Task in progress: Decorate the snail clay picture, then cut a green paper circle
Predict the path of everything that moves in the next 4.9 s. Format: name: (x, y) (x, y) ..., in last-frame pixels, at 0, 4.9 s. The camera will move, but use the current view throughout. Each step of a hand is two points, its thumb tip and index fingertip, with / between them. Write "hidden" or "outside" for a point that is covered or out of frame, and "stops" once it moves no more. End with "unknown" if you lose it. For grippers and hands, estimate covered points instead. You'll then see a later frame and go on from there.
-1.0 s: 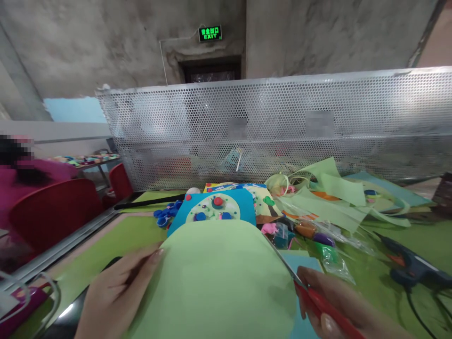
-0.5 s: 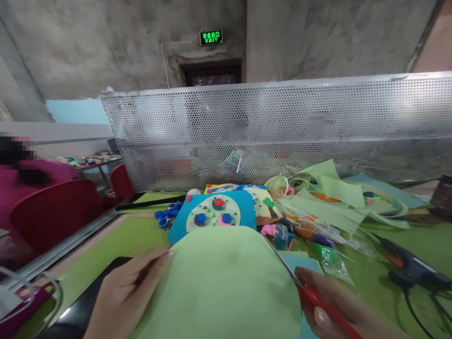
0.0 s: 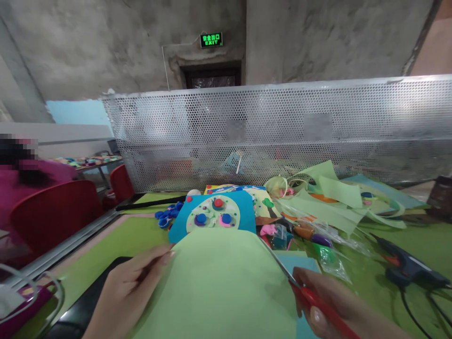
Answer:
left hand: (178, 241)/(177, 234) (183, 269)/(172, 282)
right hand: (299, 308)/(302, 311) (306, 311)/(313, 322)

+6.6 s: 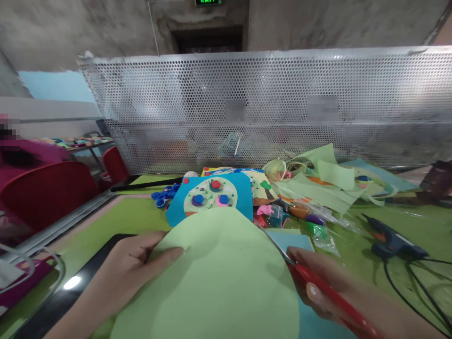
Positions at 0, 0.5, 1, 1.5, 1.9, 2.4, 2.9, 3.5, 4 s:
light green paper circle: (212, 284) (211, 288) (209, 288) (211, 292) (208, 294) (211, 300) (208, 300) (210, 257) (210, 268)
red-handled scissors: (302, 271) (301, 274) (301, 275) (300, 276) (299, 277) (300, 278) (300, 280) (303, 262) (303, 261)
left hand: (181, 248)/(172, 261) (180, 249)/(168, 263) (180, 248)/(165, 264) (182, 252)/(170, 267) (185, 254)/(172, 269) (186, 258)/(170, 273) (187, 258)/(170, 275) (182, 237)/(178, 244) (183, 239)/(176, 245)
right hand: (295, 292)/(300, 293) (297, 293)/(302, 297) (291, 291)/(295, 291) (291, 292)/(295, 288) (290, 292)/(303, 292) (291, 292)/(304, 292) (289, 296)/(303, 292) (299, 267)/(304, 276) (297, 264)/(305, 276)

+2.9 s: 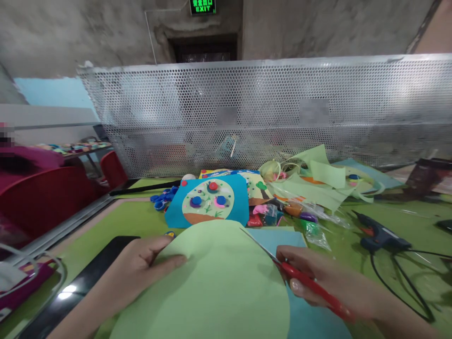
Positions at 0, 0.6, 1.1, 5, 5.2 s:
light green paper circle: (206, 292) (207, 254) (207, 264) (235, 268) (236, 250)
red-handled scissors: (289, 269) (291, 253) (290, 251) (302, 250) (306, 243)
left hand: (186, 254)/(170, 270) (181, 234)/(177, 243) (182, 237)/(175, 244) (193, 273)/(198, 252) (193, 247)/(194, 252)
right hand: (279, 284)/(292, 281) (285, 256)/(293, 266) (284, 253)/(294, 265) (290, 252)/(290, 255) (298, 246)/(294, 249)

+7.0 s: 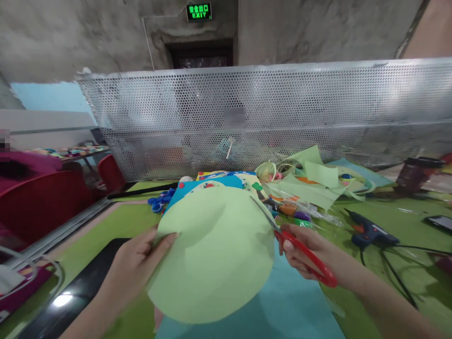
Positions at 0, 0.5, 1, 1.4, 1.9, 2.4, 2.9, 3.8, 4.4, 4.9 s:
light green paper circle: (210, 254) (211, 258) (211, 264) (211, 269) (211, 276) (211, 281) (211, 286) (213, 260) (214, 263) (215, 264)
red-handled scissors: (286, 237) (286, 239) (285, 241) (286, 244) (286, 249) (287, 252) (286, 255) (287, 244) stops
left hand: (174, 236)/(156, 256) (173, 239)/(148, 257) (174, 241)/(152, 258) (174, 241)/(155, 259) (175, 246)/(155, 265) (177, 249)/(159, 266) (181, 253)/(160, 268) (168, 233)/(146, 257) (171, 233)/(147, 258) (173, 236)/(156, 255)
right hand: (277, 239)/(284, 251) (276, 242)/(284, 251) (274, 245)/(284, 253) (273, 249)/(285, 254) (275, 257)/(287, 259) (275, 267)/(289, 264) (275, 266)/(292, 266) (279, 247)/(286, 255) (278, 247)/(286, 255) (274, 247)/(281, 252)

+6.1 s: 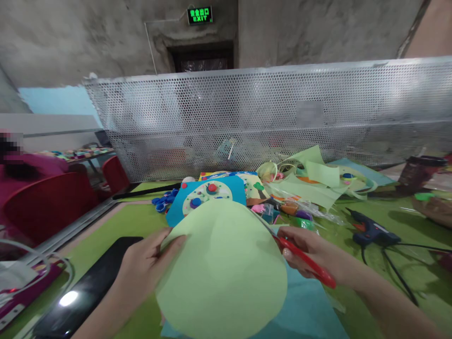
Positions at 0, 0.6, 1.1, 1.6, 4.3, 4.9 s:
light green paper circle: (222, 269) (224, 276) (222, 281) hidden (219, 273) (219, 279)
left hand: (181, 238)/(165, 256) (185, 243)/(171, 258) (187, 246)/(174, 259) unknown
right hand: (273, 250)/(285, 253) (272, 253)/(284, 257) (272, 260)/(289, 262) (271, 260)/(288, 262) (279, 239)/(289, 249) (279, 244)/(286, 253)

